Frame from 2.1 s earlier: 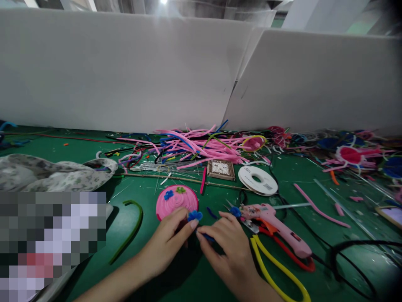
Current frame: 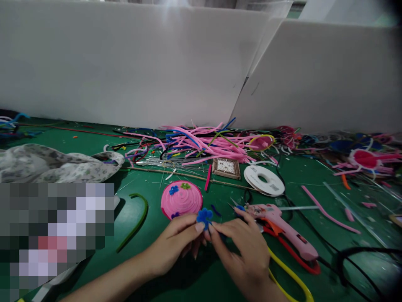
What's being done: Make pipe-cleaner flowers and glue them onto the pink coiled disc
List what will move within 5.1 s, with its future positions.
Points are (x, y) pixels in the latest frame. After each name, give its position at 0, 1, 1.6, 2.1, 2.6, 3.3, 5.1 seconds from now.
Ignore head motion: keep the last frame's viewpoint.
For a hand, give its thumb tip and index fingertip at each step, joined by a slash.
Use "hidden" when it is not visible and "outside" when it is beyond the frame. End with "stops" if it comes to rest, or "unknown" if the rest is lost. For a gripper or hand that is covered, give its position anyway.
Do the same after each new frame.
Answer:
blue pipe-cleaner flower: (205, 217) (206, 225) (208, 220) (212, 221) (204, 214) (205, 215) (203, 208)
red and yellow handled scissors: (268, 237) (268, 237) (268, 237) (268, 237) (279, 249) (257, 271) (266, 277)
left hand: (206, 223)/(207, 240) (204, 233)/(196, 244) (212, 230)/(204, 245) (209, 226)/(210, 242) (204, 220)/(201, 232) (205, 219)/(205, 234) (202, 213)/(201, 227)
right hand: (214, 227)/(211, 233) (211, 230)/(210, 238) (209, 224)/(213, 232) (301, 279)/(296, 252) (299, 276)/(289, 278) (246, 297)/(259, 262) outside/(273, 267)

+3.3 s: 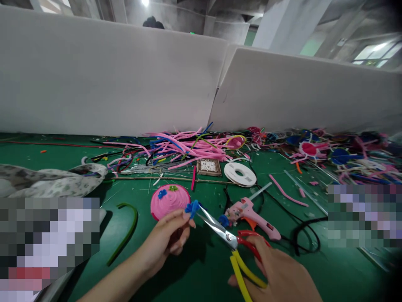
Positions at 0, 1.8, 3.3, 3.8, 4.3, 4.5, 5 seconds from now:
blue pipe-cleaner flower: (192, 209) (190, 204) (207, 243) (211, 241) (215, 239) (215, 250) (215, 260)
red and yellow handled scissors: (239, 248) (248, 253) (248, 245) stops
left hand: (192, 213)/(194, 226) (190, 208)/(190, 221) (201, 237)/(198, 255) (201, 240)/(202, 259) (213, 244)/(204, 264) (219, 267)/(211, 230) (214, 281)/(218, 252)
right hand: (232, 273)/(241, 242) (258, 274)/(252, 244) (212, 256)/(216, 255) unknown

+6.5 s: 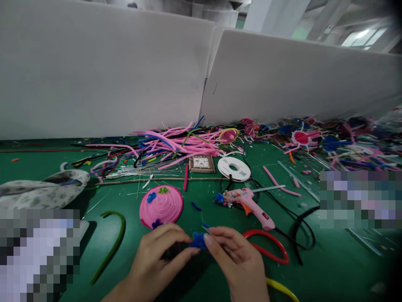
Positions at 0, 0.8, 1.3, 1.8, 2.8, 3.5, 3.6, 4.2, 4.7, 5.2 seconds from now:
blue pipe-cleaner flower: (199, 241) (193, 246) (197, 247) (217, 243) (202, 248) (194, 248) (197, 245) (197, 249) (203, 231) (194, 232)
left hand: (195, 251)/(194, 246) (193, 252)/(191, 258) (204, 250)/(197, 259) (210, 269)/(201, 268) (192, 250)/(201, 251) (197, 255)/(192, 266) (194, 252)/(190, 265) (191, 250)/(186, 270) (198, 250)/(194, 220) (191, 241)/(194, 224)
right hand: (204, 238)/(207, 233) (198, 241)/(204, 234) (204, 243)/(208, 241) (222, 235)/(224, 233) (207, 240)/(205, 241) (203, 243)/(200, 243) (202, 242)/(200, 243) (202, 243)/(205, 242) (206, 226)/(212, 224) (198, 228)/(208, 221)

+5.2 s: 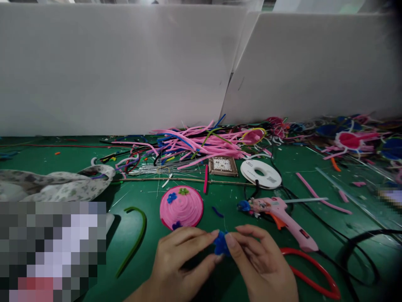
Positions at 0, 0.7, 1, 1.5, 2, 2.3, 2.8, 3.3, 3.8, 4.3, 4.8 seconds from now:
blue pipe-cleaner flower: (222, 244) (226, 251) (225, 250) (221, 245) (224, 252) (222, 257) (222, 247) stops
pink hot glue gun: (278, 210) (278, 210) (278, 210) (278, 210) (278, 210) (278, 210) (278, 210) (278, 209) (290, 212) (267, 227) (265, 228)
left hand: (218, 255)/(223, 236) (220, 261)/(223, 250) (220, 261)/(224, 254) (219, 255)/(218, 246) (222, 252)/(222, 247) (221, 253)/(219, 253) (223, 254)/(218, 242) (218, 246)/(219, 233) (225, 260)/(219, 235) (228, 264)/(224, 239) (225, 257)/(222, 237)
right hand: (226, 241)/(237, 233) (228, 243)/(256, 259) (228, 243)/(254, 261) (233, 251)/(232, 243) (230, 254)/(226, 248) (229, 249)/(233, 250) (233, 247)/(238, 248) (271, 221)/(283, 214) (290, 230)/(300, 213) (272, 250)/(274, 233) (268, 250)/(270, 234)

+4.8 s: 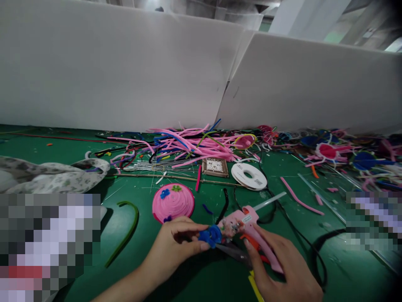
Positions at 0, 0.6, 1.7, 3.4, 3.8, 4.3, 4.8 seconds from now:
blue pipe-cleaner flower: (207, 238) (204, 236) (202, 234) (200, 231) (201, 233) stops
pink hot glue gun: (247, 222) (245, 223) (245, 228) hidden (239, 227) stops

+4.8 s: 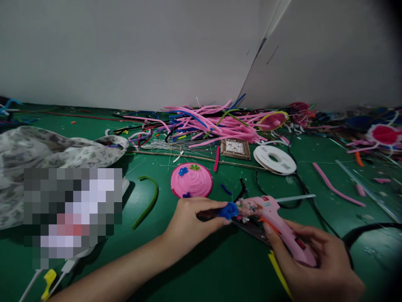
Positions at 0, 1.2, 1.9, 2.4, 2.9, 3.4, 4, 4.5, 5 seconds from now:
blue pipe-cleaner flower: (225, 213) (229, 219) (227, 213) (228, 212) (232, 222) (237, 227) (233, 219) (235, 225) (240, 228)
pink hot glue gun: (268, 211) hidden (315, 219) (334, 202) (365, 214) stops
left hand: (230, 223)/(231, 205) (235, 230)/(231, 210) (230, 222)/(228, 205) (235, 222)/(226, 204) (236, 231)/(231, 213) (239, 238)/(236, 219) (235, 228)/(233, 213) (237, 233)/(239, 220) (243, 237)/(240, 224)

